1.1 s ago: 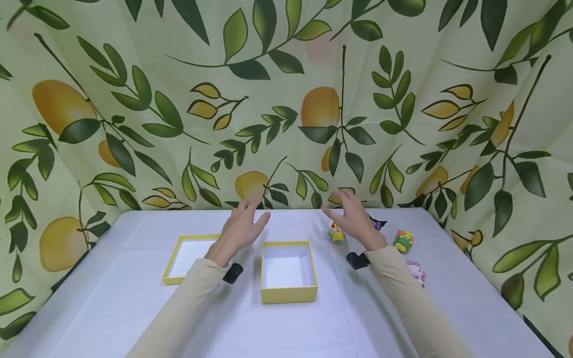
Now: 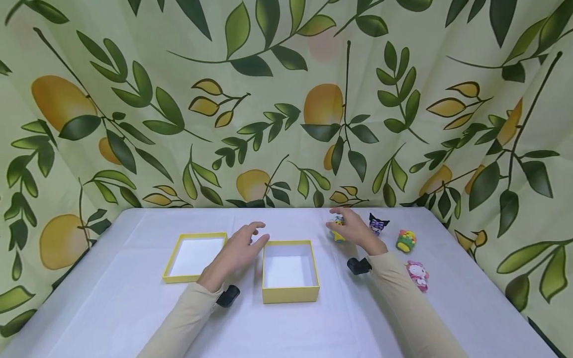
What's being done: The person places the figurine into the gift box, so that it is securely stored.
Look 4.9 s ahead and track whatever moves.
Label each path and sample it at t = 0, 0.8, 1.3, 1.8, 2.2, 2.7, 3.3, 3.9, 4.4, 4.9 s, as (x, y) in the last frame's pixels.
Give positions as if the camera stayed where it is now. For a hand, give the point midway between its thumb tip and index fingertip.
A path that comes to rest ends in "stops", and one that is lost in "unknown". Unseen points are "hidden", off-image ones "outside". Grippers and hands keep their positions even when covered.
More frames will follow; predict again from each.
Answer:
yellow figurine with white hood: (338, 231) (338, 229) (338, 228) (337, 230) (331, 230) (327, 227) (319, 222) (306, 224) (299, 228) (289, 236)
left hand: (268, 233) (268, 244) (270, 249) (270, 253) stops
right hand: (333, 218) (336, 221) (336, 224) (335, 225) (329, 227) (324, 225) (317, 220) (302, 224) (295, 229) (284, 237)

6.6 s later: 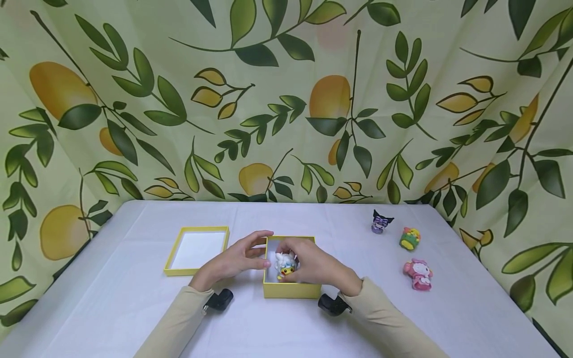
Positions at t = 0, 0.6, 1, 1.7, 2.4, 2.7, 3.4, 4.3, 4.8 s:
right hand: (281, 271) (278, 273) (278, 275) (277, 277) (275, 277) (274, 276) (274, 277) (284, 263) (298, 257)

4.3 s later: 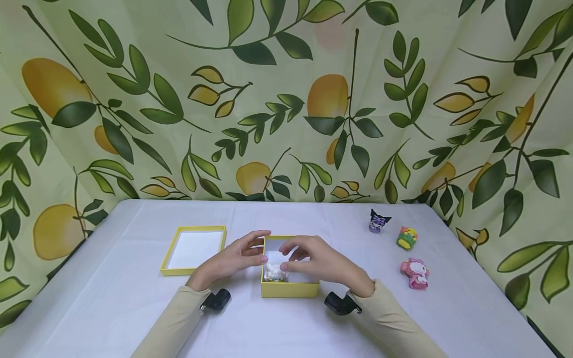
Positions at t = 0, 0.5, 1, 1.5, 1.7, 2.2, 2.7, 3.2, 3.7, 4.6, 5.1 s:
right hand: (282, 263) (295, 256) (314, 255) (335, 254) (340, 256) (357, 252) (376, 248) (394, 251) (407, 256) (417, 265) (420, 267)

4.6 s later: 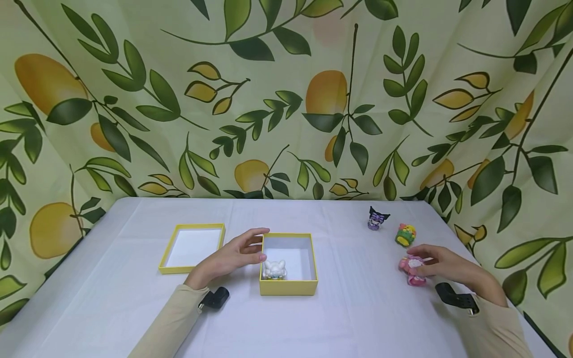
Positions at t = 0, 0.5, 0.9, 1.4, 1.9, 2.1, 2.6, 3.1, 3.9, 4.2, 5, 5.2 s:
pink figurine: (413, 271) (412, 271) (412, 270) (412, 270) (407, 265) (404, 262) (399, 261) (392, 253) (368, 245) (361, 245) (339, 244) (332, 243)
right hand: (415, 262) (419, 264) (419, 264) (415, 264) (408, 260) (404, 258) (399, 260) (391, 253) (368, 246) (361, 247) (341, 245) (334, 246)

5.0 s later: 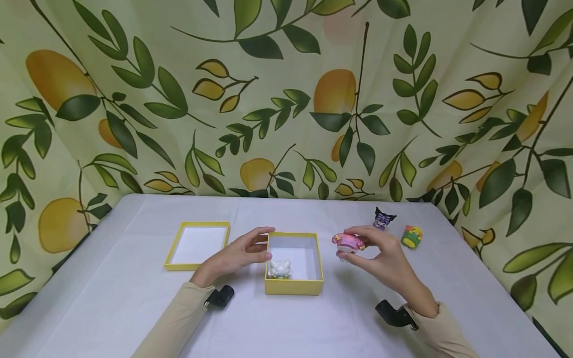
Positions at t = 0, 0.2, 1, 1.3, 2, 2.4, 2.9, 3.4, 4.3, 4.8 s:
pink figurine: (348, 245) (341, 243) (320, 245) (316, 249) (309, 258) (306, 264) (306, 264) (305, 264) (302, 268) (303, 269)
right hand: (347, 246) (341, 246) (318, 247) (313, 252) (305, 262) (302, 269) stops

